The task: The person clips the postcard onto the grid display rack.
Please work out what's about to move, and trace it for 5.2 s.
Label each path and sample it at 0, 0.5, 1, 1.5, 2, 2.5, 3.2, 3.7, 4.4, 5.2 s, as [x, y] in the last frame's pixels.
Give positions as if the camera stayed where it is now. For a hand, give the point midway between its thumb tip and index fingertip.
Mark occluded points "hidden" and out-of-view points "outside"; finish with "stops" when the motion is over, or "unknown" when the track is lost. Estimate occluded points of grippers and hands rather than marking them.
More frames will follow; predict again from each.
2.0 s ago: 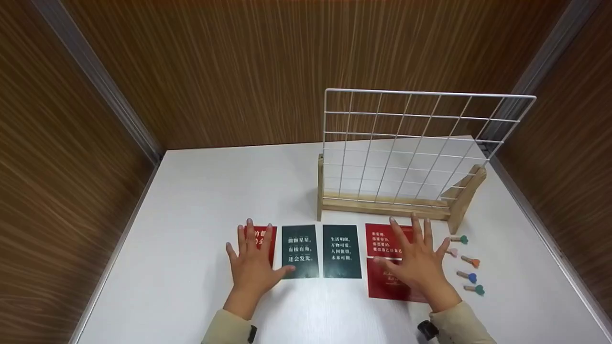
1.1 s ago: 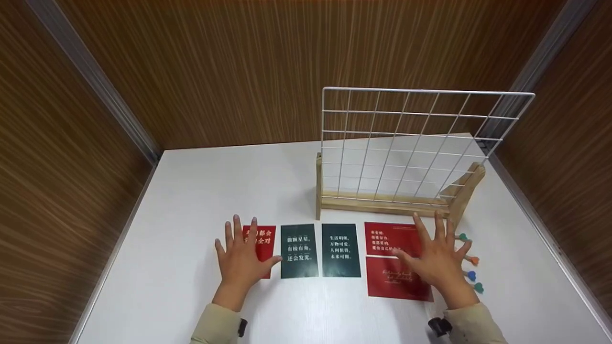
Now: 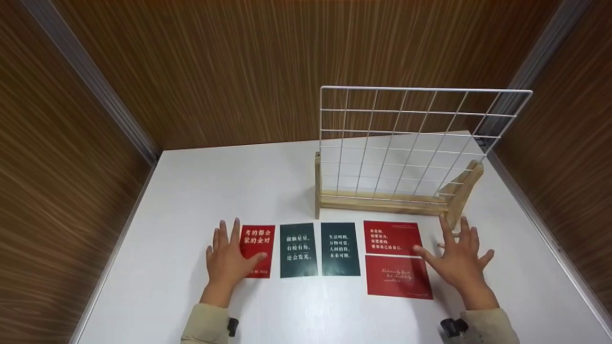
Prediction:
left hand: [255, 235] [252, 243] [252, 247] [253, 249] [252, 250] [248, 253] stops
right hand: [434, 227] [445, 231] [455, 231] [459, 231] [461, 231] [462, 231] stops

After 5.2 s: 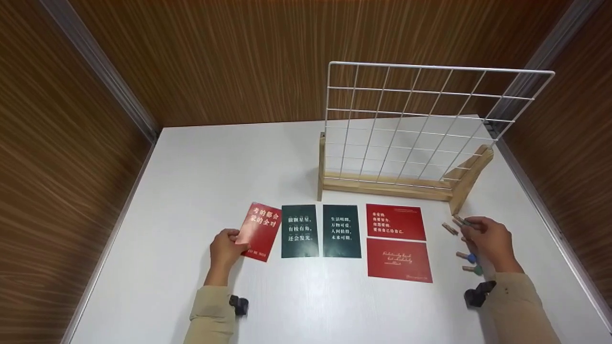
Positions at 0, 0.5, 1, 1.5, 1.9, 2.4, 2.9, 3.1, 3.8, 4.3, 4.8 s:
red postcard with two lines of large Chinese text: [259, 231] [255, 231] [252, 231] [252, 232] [251, 230] [251, 223] [256, 208] [256, 203] [265, 188] [277, 174] [293, 157]
wooden clip with green heart: [464, 223] [464, 224] [463, 221] [466, 218] [463, 217] [466, 215] [470, 210] [471, 209] [467, 212] [471, 204] [474, 197]
left hand: [249, 236] [245, 238] [243, 238] [243, 238] [242, 235] [243, 230] [250, 219] [252, 215] [260, 200] [270, 186] [283, 171]
right hand: [468, 221] [469, 223] [468, 220] [469, 219] [467, 218] [472, 217] [475, 210] [474, 208] [469, 212] [475, 206] [480, 198]

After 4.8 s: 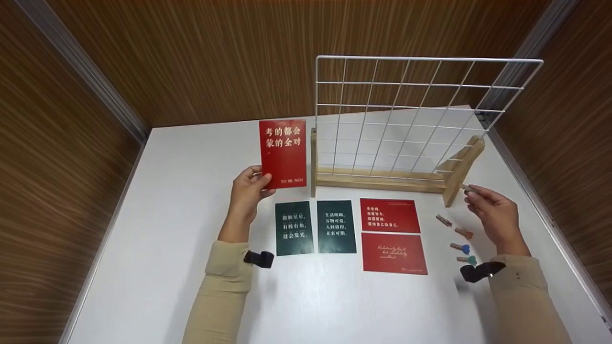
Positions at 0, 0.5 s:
red postcard with two lines of large Chinese text: [284, 154] [295, 137]
wooden clip with green heart: [467, 188] [466, 173]
left hand: [275, 169] [286, 154]
right hand: [472, 188] [473, 173]

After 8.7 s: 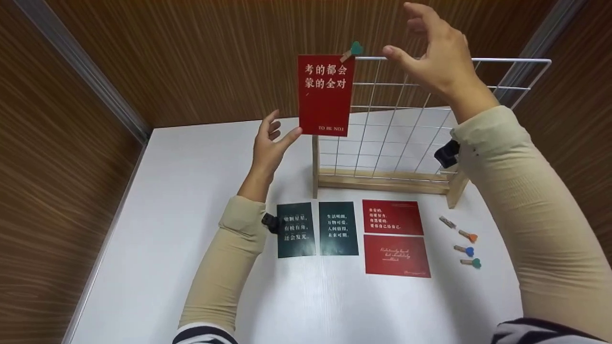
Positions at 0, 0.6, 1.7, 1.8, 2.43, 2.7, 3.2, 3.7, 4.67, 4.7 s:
left hand: [295, 119] [292, 158] [284, 205] [285, 206] [286, 209] [287, 213] [289, 216] [286, 217] stops
right hand: [401, 27] [445, 42] [491, 122] [490, 131] [489, 183] [487, 197] [482, 215] [477, 227] [476, 233] [476, 233]

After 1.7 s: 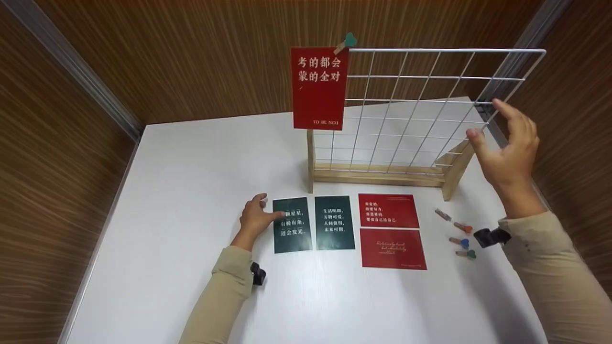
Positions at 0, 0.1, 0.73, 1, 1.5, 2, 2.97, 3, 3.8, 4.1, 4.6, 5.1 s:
dark green postcard with three lines of text: [292, 225] [292, 225] [292, 225] [292, 225] [292, 223] [287, 224] [282, 224] [282, 224] [279, 224] [276, 227] [275, 226] [274, 221]
wooden clip with orange heart: [463, 227] [463, 227] [463, 227] [463, 227] [463, 227] [463, 228] [462, 226] [462, 226] [464, 227] [464, 226] [465, 225] [467, 214]
left hand: [280, 201] [280, 201] [282, 205] [283, 208] [285, 212] [282, 212] [278, 212] [278, 213] [275, 214] [273, 216] [272, 214] [268, 210]
right hand: [486, 114] [485, 123] [484, 175] [482, 189] [477, 207] [473, 219] [472, 226] [472, 226] [474, 225] [474, 223] [475, 222] [478, 212]

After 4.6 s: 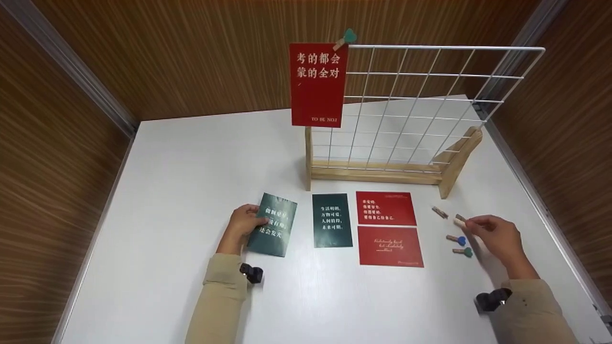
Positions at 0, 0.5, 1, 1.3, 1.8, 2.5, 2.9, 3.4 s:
dark green postcard with three lines of text: [273, 225] [271, 219] [280, 200] [286, 189] [302, 172] [339, 145] [353, 133] [374, 117]
wooden clip with orange heart: [463, 223] [465, 212] [482, 195] [483, 188] [484, 176] [485, 139] [483, 120] [478, 86]
left hand: [269, 213] [265, 208] [271, 191] [277, 180] [292, 162] [328, 134] [342, 123] [362, 107]
right hand: [472, 219] [475, 210] [489, 190] [491, 183] [494, 172] [495, 134] [495, 115] [492, 82]

